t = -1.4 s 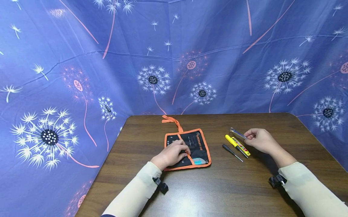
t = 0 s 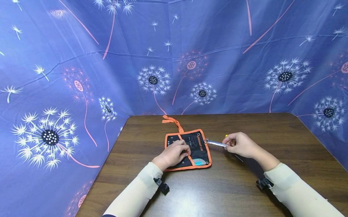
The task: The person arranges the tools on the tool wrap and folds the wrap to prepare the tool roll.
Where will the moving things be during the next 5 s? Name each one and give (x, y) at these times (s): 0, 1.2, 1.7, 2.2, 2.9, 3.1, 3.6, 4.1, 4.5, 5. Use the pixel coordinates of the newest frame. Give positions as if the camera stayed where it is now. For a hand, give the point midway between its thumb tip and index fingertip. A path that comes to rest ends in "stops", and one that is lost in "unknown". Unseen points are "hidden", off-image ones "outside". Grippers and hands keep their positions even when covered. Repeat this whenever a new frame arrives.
silver combination wrench: (220, 144) (209, 154) (207, 156) (204, 157) (201, 157) stops
right hand: (229, 148) (217, 156) (216, 158) (209, 159) (205, 158) (206, 159) (204, 160) (206, 159) (215, 159) (219, 161)

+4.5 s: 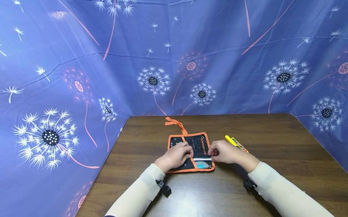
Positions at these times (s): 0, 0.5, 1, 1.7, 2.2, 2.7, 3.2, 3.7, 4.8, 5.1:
right hand: (215, 159) (219, 161) (217, 159) (210, 159) (210, 160) (209, 162) (209, 160) (211, 158) (235, 143) (240, 143)

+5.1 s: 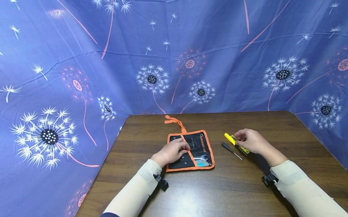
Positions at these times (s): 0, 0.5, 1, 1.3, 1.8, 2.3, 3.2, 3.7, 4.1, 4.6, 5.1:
yellow utility knife: (241, 145) (241, 144) (246, 144) (248, 144) (248, 144) (248, 144) (242, 139) (229, 139) (223, 141) (218, 143) (213, 144)
right hand: (240, 141) (244, 146) (252, 146) (256, 147) (258, 150) (257, 149) (252, 144) (240, 143) (233, 144) (228, 146) (223, 146)

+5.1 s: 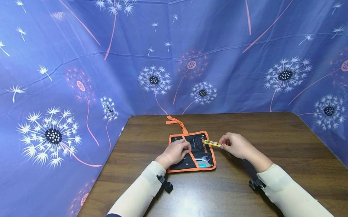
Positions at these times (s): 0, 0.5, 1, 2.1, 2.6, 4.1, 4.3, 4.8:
yellow utility knife: (215, 144) (210, 145) (208, 145) (202, 149) (201, 150) (199, 151) stops
right hand: (224, 147) (220, 147) (217, 147) (211, 150) (209, 151) stops

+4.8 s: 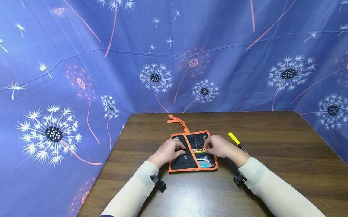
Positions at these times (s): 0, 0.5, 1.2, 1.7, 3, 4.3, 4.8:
yellow utility knife: (200, 151) (198, 151) (196, 150) stops
right hand: (209, 152) (207, 152) (202, 152) (198, 152) (195, 152) (199, 153) (206, 152)

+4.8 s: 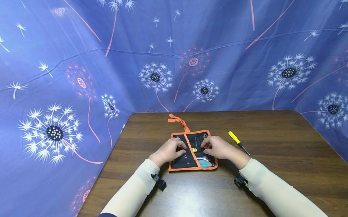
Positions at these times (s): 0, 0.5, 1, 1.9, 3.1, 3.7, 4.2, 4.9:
yellow-handled screwdriver: (239, 142) (239, 142) (239, 142) (237, 142) (236, 142) (236, 140) (230, 138) (216, 139)
right hand: (206, 151) (219, 147) (232, 142) (244, 144) (245, 146) (244, 144) (238, 141) (226, 140)

